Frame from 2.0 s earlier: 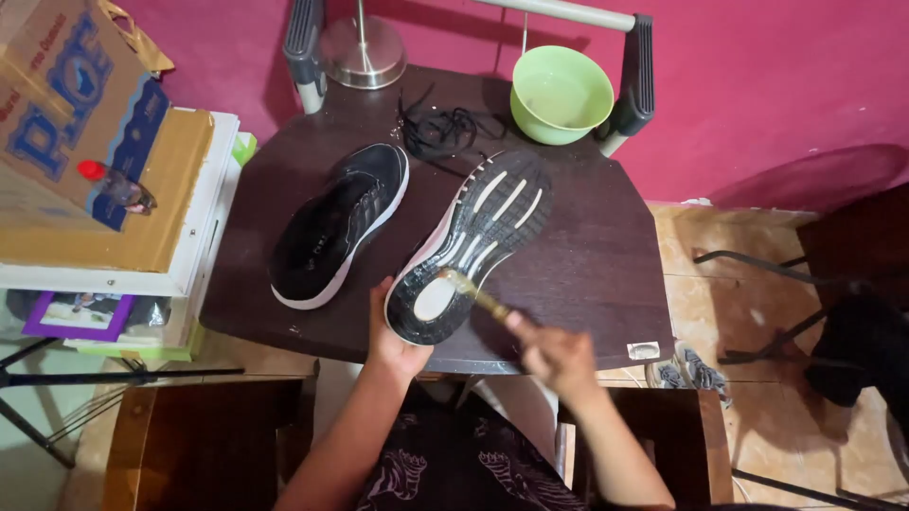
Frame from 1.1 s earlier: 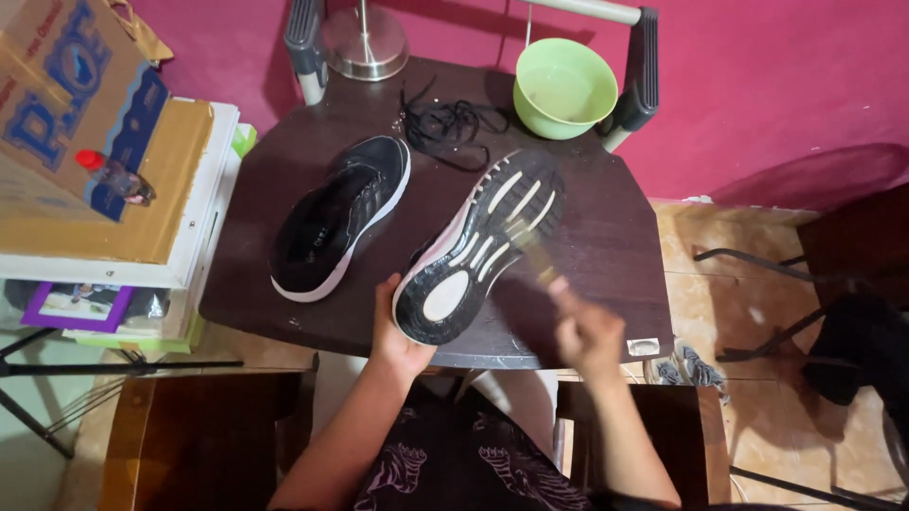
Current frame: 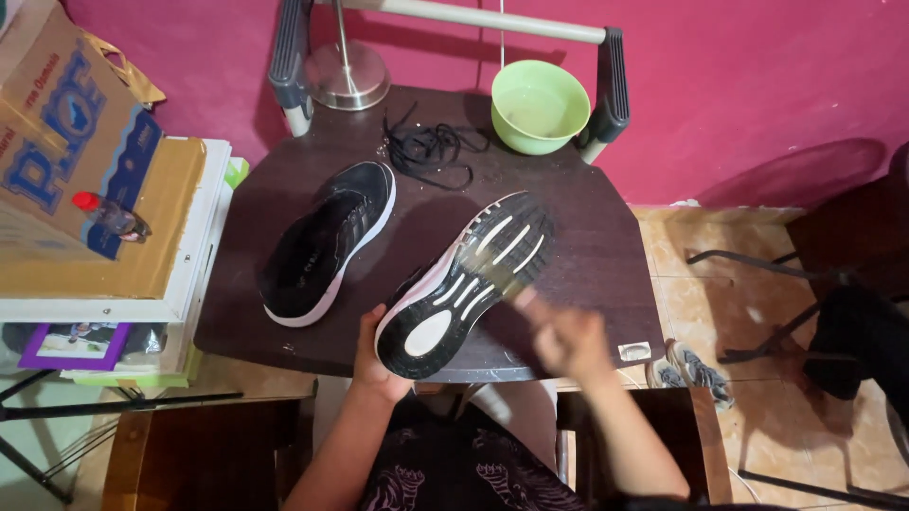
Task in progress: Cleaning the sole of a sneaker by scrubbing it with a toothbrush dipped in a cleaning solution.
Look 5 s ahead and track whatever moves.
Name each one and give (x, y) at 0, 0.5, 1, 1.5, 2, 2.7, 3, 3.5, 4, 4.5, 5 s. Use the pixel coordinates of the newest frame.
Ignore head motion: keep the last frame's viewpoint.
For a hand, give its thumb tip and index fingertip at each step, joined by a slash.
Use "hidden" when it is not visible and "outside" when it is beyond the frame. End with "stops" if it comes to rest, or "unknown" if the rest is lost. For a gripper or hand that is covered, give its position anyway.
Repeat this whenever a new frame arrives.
black sneaker with white midsole: (466, 284) (464, 280) (462, 284) (459, 286) (457, 285) (452, 278) (450, 277) (447, 275) (456, 279) (454, 283) (449, 278)
yellow toothbrush: (504, 282) (532, 265) (550, 232) (543, 248) (534, 257) (532, 261) (499, 289) (490, 291) (489, 290) (495, 278) (493, 297)
left hand: (383, 306)/(419, 300) (379, 303)/(417, 295) (378, 307)/(414, 301) (375, 310)/(414, 303) (375, 311)/(412, 303) (375, 304)/(409, 298) (374, 302)/(409, 295) (370, 308)/(404, 297) (375, 302)/(411, 294) (373, 305)/(408, 298) (367, 311)/(399, 304)
right hand: (543, 323)/(533, 321) (558, 308)/(547, 296) (575, 300)/(563, 272) (570, 307)/(561, 279) (560, 317)/(556, 291) (560, 318)/(547, 300) (541, 340)/(528, 324) (539, 347)/(523, 328) (540, 340)/(522, 322) (545, 328)/(528, 324) (542, 345)/(525, 329)

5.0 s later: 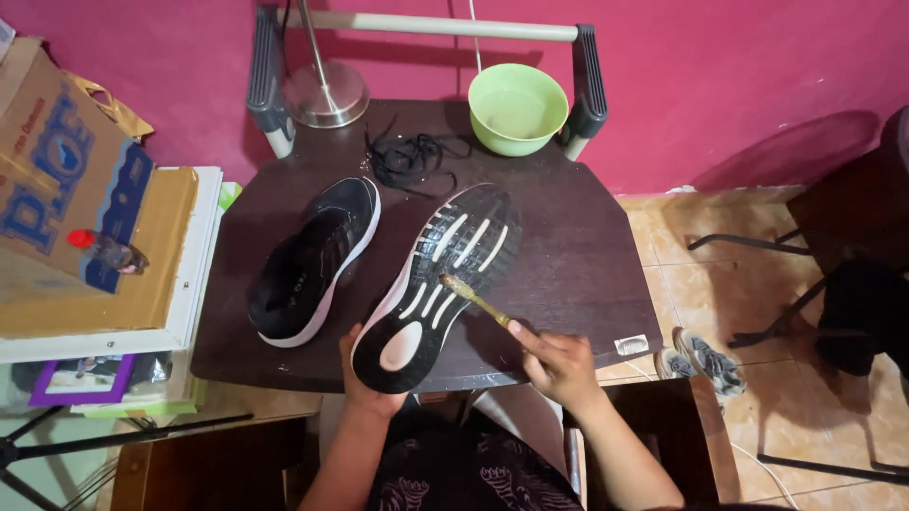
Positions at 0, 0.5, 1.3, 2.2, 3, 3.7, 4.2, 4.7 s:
black sneaker with white midsole: (436, 287) (422, 282) (419, 280) (427, 288) (448, 304) (459, 281) stops
yellow toothbrush: (481, 302) (500, 294) (518, 278) (490, 292) (573, 218) (587, 208) (575, 209) (548, 275)
left hand: (357, 326)/(389, 317) (345, 323)/(376, 318) (351, 321)/(375, 324) (348, 326)/(378, 325) (370, 315)/(406, 310) (347, 260)/(371, 251) (490, 295)/(541, 248) (489, 303)/(517, 210)
right hand: (534, 347)/(515, 332) (542, 342)/(528, 330) (552, 326)/(538, 308) (536, 337)/(523, 331) (562, 258)/(574, 278) (542, 253)/(563, 253) (541, 249)/(558, 257) (561, 338)/(555, 298)

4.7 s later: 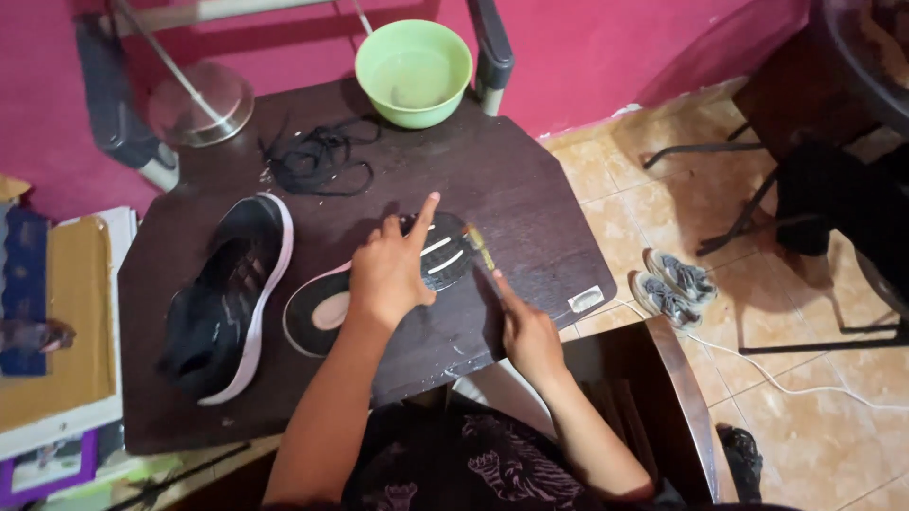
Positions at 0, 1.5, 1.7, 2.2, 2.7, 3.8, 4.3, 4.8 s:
yellow toothbrush: (484, 253) (470, 242) (458, 249) (482, 250) (478, 279) (474, 260) (478, 263) (462, 261)
right hand: (512, 315)/(497, 276) (493, 305)/(480, 262) (484, 319)/(469, 272) (502, 313)/(490, 271) (498, 352)/(488, 305) (496, 329)/(483, 283) (498, 331)/(486, 287) (486, 336)/(473, 285)

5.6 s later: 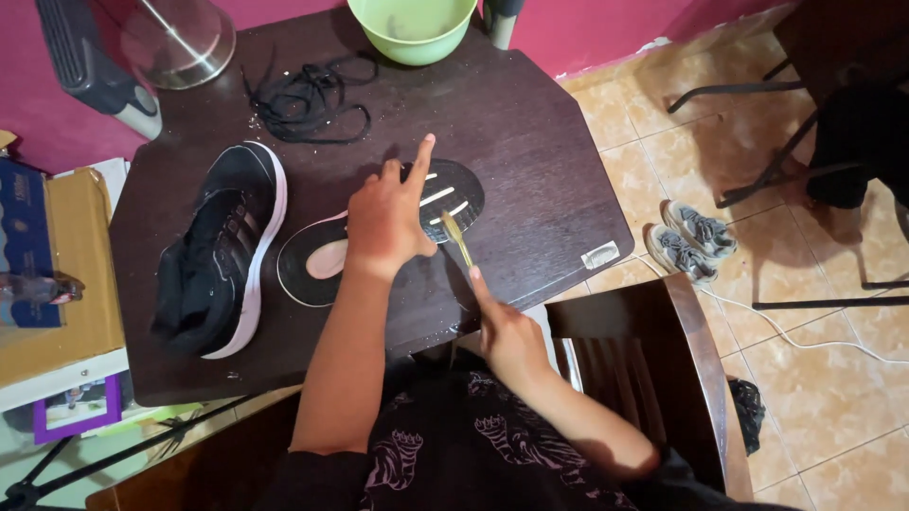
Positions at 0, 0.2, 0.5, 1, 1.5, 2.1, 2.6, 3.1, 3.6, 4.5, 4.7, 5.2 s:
black sneaker with white midsole: (379, 233) (379, 231) (379, 232) (378, 231) (380, 233) (384, 229) (385, 225) (387, 234) (382, 241) (365, 208) (378, 219) (371, 231)
yellow toothbrush: (460, 244) (463, 239) (467, 241) (483, 267) (470, 214) (465, 213) (344, 280) (454, 206) (455, 194) (550, 121) (507, 30) outside
left hand: (425, 250)/(427, 141) (425, 252)/(423, 138) (425, 252)/(424, 139) (427, 253)/(420, 139) (423, 255)/(417, 140) (404, 292)/(383, 169) (353, 291)/(279, 237) (346, 294)/(289, 253) (352, 315)/(294, 259) (388, 320)/(401, 301) (392, 330)/(416, 303) (376, 349)/(341, 308)
right hand: (491, 319)/(476, 273) (493, 313)/(477, 269) (495, 312)/(480, 271) (511, 332)/(495, 293) (504, 284)/(486, 242) (501, 284)/(481, 241) (415, 337)/(376, 305) (491, 283)/(469, 240) (500, 261)/(474, 223) (553, 166)/(555, 133) (535, 62)/(536, 48) outside

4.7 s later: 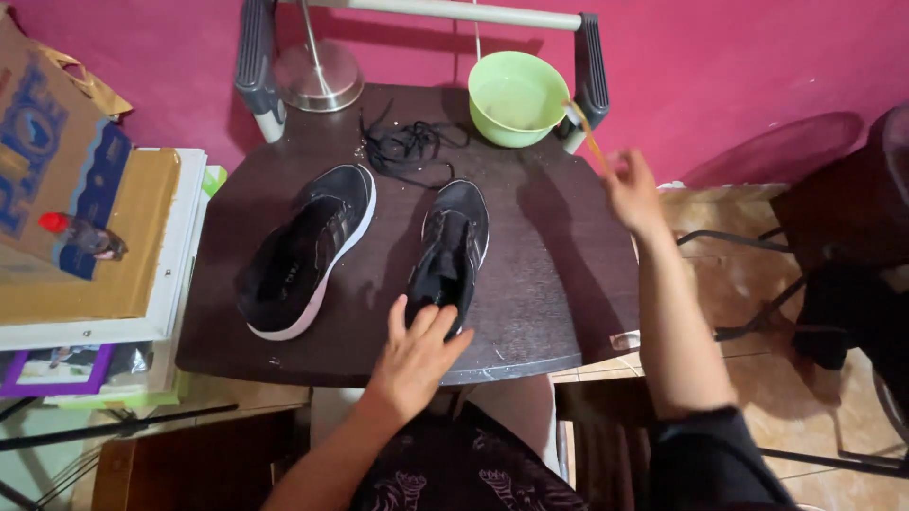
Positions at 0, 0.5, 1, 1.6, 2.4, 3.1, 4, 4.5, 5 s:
yellow toothbrush: (589, 139) (534, 104) (526, 87) (549, 73) (530, 86) (527, 84) (533, 100) (554, 96) (550, 107)
left hand: (435, 356)/(468, 335) (432, 364)/(410, 320) (422, 362)/(406, 328) (422, 361)/(408, 325) stops
right hand: (606, 168)/(608, 158) (553, 102)/(561, 108) (550, 89)/(553, 89) (563, 57)/(561, 55) (543, 70)/(531, 77) (541, 70)/(537, 73) (547, 98)/(550, 94) (577, 105)/(579, 98) (576, 127)/(574, 119)

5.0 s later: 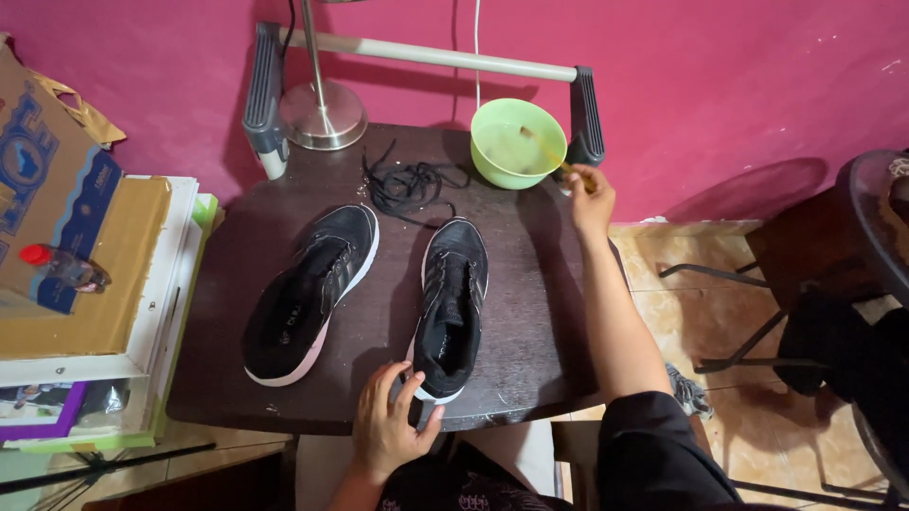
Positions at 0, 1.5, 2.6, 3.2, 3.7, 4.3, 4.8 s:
black sneaker with white midsole: (449, 308) (449, 308) (474, 296) stops
yellow toothbrush: (551, 155) (550, 150) (510, 366) (504, 412) (522, 388) (517, 368) (503, 371)
left hand: (438, 404)/(420, 375) (438, 399)/(422, 374) (441, 371)/(455, 332) (412, 368)/(466, 340) (408, 380)/(464, 339) stops
right hand: (576, 174)/(573, 167) (572, 180)/(563, 166) (554, 406)/(546, 388) (548, 450)/(526, 425) (574, 424)/(553, 405) (562, 392)/(540, 375) (550, 389)/(525, 376)

